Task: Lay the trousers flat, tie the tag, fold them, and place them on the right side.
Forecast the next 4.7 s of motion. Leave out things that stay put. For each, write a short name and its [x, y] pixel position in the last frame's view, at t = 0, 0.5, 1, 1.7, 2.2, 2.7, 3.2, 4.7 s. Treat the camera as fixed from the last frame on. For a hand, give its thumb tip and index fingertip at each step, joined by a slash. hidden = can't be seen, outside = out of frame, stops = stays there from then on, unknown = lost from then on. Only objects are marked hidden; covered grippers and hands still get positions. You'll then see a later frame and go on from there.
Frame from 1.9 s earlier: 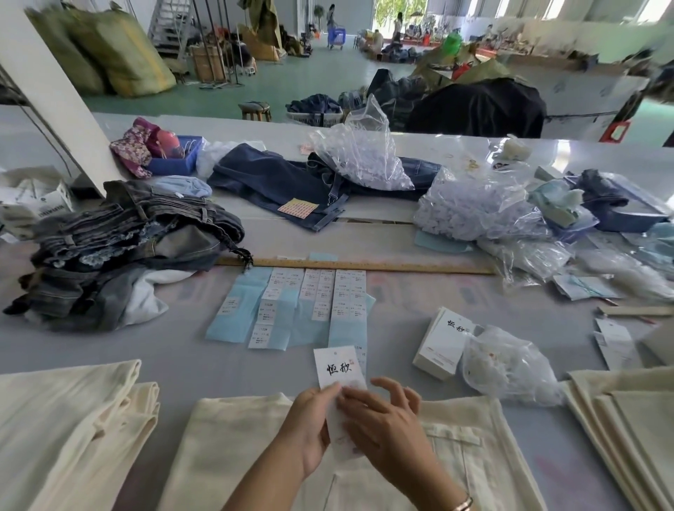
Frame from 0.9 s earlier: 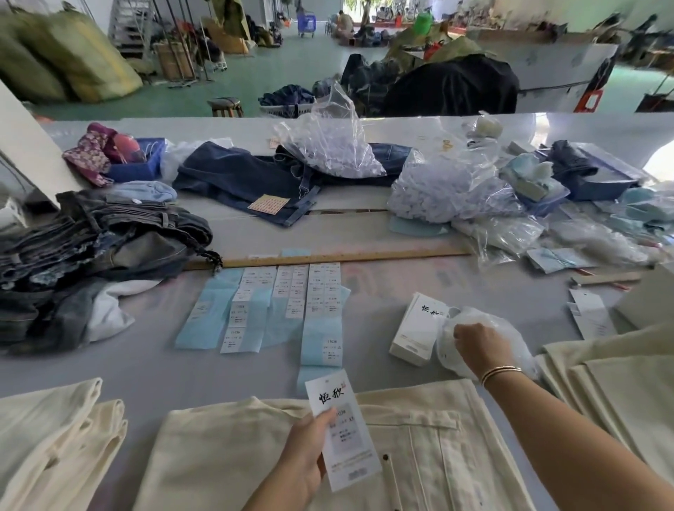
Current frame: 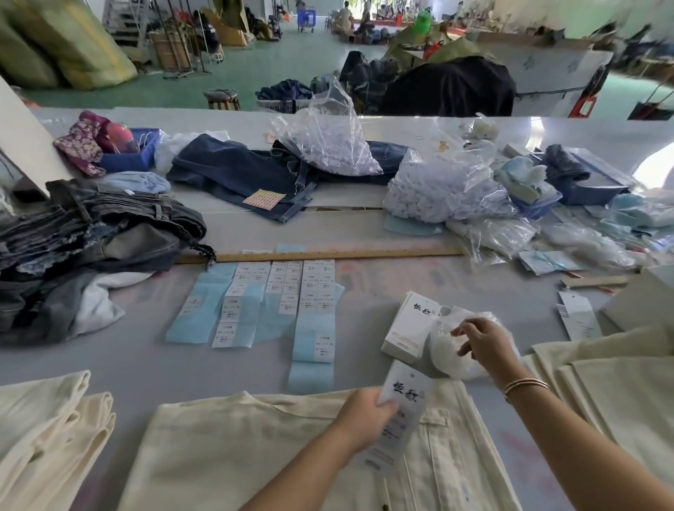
white printed hang tag: [396, 416] [462, 388] [468, 375] [445, 373] [439, 377] [431, 400] [416, 410] hidden
small clear bag of white tag strings: [469, 342] [470, 338] [456, 333] [470, 336] [474, 333] [465, 339] [463, 338] [467, 326]
left hand: [395, 402]/[400, 403] [452, 375]/[458, 355] [457, 361]/[453, 350] [426, 369]/[430, 365] [424, 369]/[425, 370] [416, 391]/[425, 392] [412, 400]/[415, 387] [433, 352]/[441, 342]
right hand: [467, 328]/[457, 336] [456, 331]/[456, 336] [453, 320]/[456, 326] [448, 345]/[436, 338] [431, 355]/[420, 343] [476, 366]/[468, 352] [449, 325]/[450, 329] [454, 350]/[466, 356]

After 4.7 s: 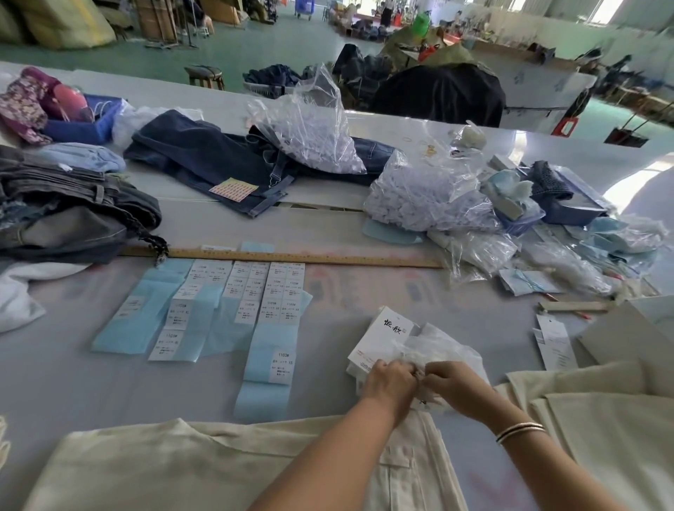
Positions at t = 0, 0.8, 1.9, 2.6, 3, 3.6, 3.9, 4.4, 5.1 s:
white printed hang tag: hidden [390, 368] outside outside outside outside outside outside outside
small clear bag of white tag strings: [442, 356] [443, 377] stops
white tag string fastener: hidden [433, 339] outside outside outside hidden hidden hidden hidden
left hand: [403, 380]/[412, 368] [384, 362]/[377, 364] [229, 466]/[240, 478] outside/[223, 498] outside/[214, 500] outside outside outside outside
right hand: [426, 381]/[439, 391] [438, 333]/[429, 344] [246, 467]/[227, 479] [244, 490]/outside [246, 506]/outside [248, 493]/[222, 505] outside outside outside

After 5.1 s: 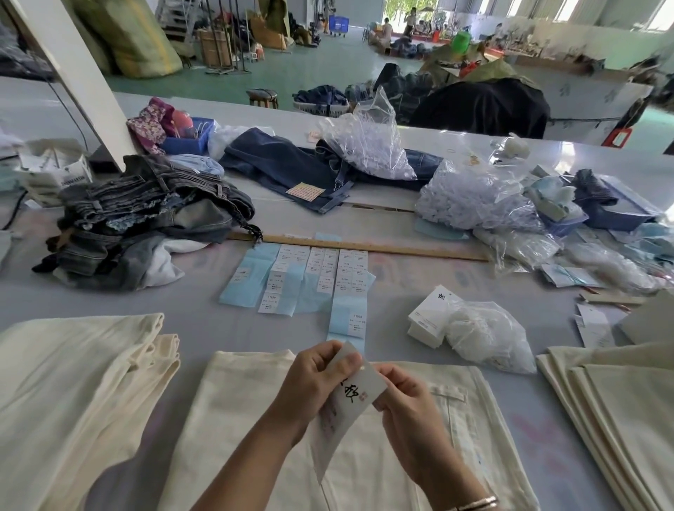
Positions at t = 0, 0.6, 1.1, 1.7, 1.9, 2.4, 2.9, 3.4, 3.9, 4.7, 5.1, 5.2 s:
white printed hang tag: [341, 406] hidden hidden [442, 433] [439, 453] [434, 455] [430, 454] [428, 454] [451, 453] [452, 447] stops
white tag string fastener: hidden [372, 377] [394, 389] [468, 384] [458, 401] [455, 396] [455, 393] [448, 386] [468, 370] [470, 367] [463, 368] [462, 368]
left hand: [360, 356]/[360, 369] [370, 365]/[374, 377] [364, 354]/[364, 367] [457, 362]/[465, 373] [438, 382]/[441, 380] [451, 384]/[444, 382] [453, 386]/[449, 381] [444, 372]/[446, 376] [466, 363]/[465, 364] [461, 369]/[466, 362] [464, 364]/[466, 354] [462, 363]/[465, 352]
right hand: [362, 376]/[351, 379] [370, 374]/[362, 391] [422, 421]/[412, 418] [473, 397]/[479, 417] [464, 389]/[470, 410] [451, 404]/[451, 413] [451, 402]/[452, 412] [459, 391]/[453, 394] [476, 362]/[497, 345] [475, 362]/[481, 363] [476, 350]/[462, 349] [477, 353]/[462, 346]

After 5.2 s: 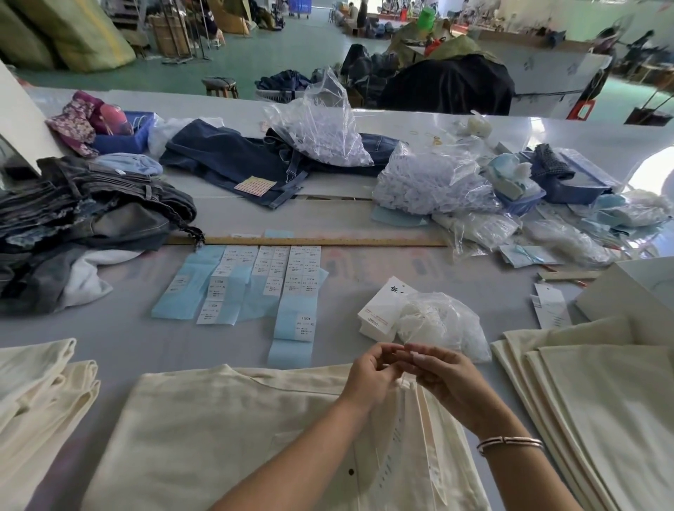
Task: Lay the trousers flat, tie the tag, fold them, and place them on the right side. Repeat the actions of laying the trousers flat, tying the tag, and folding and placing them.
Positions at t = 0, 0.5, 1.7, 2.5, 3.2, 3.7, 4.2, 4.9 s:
cream folded trousers: [279, 446] [279, 446] [279, 446] [275, 483] [429, 469] [573, 456] stops
cream folded trousers: [23, 371] [23, 371] [23, 371] [23, 371] [23, 371] [23, 371] [23, 371] outside
white tag string fastener: [402, 371] [405, 360] [408, 388] hidden hidden hidden hidden hidden
left hand: [403, 365]/[406, 353] [401, 362]/[401, 351] [309, 387]/[314, 381] [181, 408]/[180, 382] [247, 349]/[278, 337] [116, 325]/[129, 325] [0, 397]/outside outside/[27, 335]
right hand: [414, 355]/[401, 348] [410, 353]/[399, 351] [425, 374]/[416, 361] [204, 476]/[143, 433] unknown

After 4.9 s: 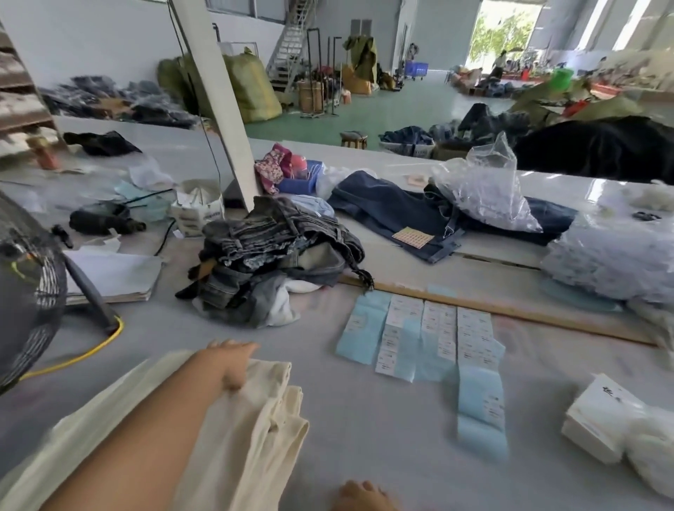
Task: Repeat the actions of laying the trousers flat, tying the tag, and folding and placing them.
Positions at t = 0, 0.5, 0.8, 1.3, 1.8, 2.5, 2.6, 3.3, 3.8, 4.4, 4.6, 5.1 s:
cream folded trousers: [158, 443] hidden [356, 415] outside outside outside outside outside outside outside outside outside
left hand: [237, 379]/[252, 348] [245, 300]/[229, 288] unknown
right hand: [330, 487]/[334, 475] outside/[243, 454] outside outside/[629, 501] outside outside outside outside outside outside outside outside

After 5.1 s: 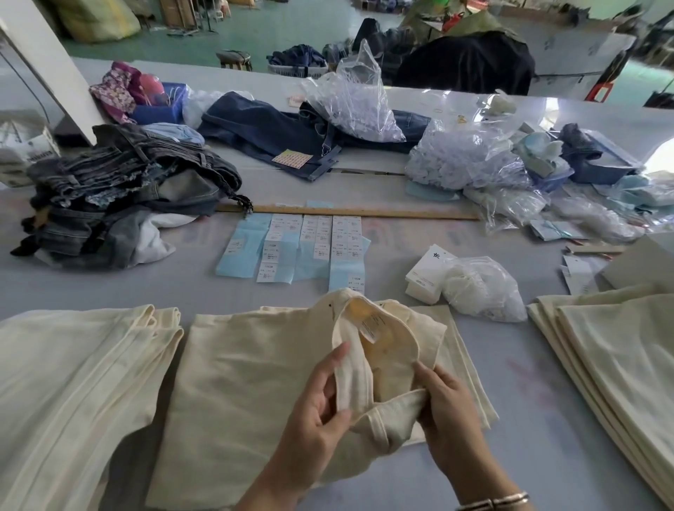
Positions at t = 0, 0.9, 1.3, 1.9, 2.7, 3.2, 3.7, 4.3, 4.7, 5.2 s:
cream folded trousers: [295, 398] [293, 393] [294, 393] [299, 394] [307, 389] stops
white printed hang tag: hidden hidden hidden hidden [435, 258] [433, 262] [432, 262] [315, 285] [309, 297] [309, 295]
left hand: [348, 409]/[345, 349] [357, 371]/[371, 364] [356, 386]/[372, 374] [377, 356]/[408, 361] [382, 363]/[389, 345] [383, 358]/[391, 342] [380, 337]/[387, 332] [311, 273]/[314, 275] [309, 280]/[311, 271] [307, 281]/[312, 275]
right hand: [409, 363]/[395, 362] [366, 340]/[358, 351] [379, 329]/[374, 356] [400, 322]/[386, 338] [413, 277]/[414, 268] [425, 285]/[428, 284] [426, 264]/[432, 276] [321, 289]/[320, 293] [319, 262]/[317, 249] [318, 249]/[318, 254]

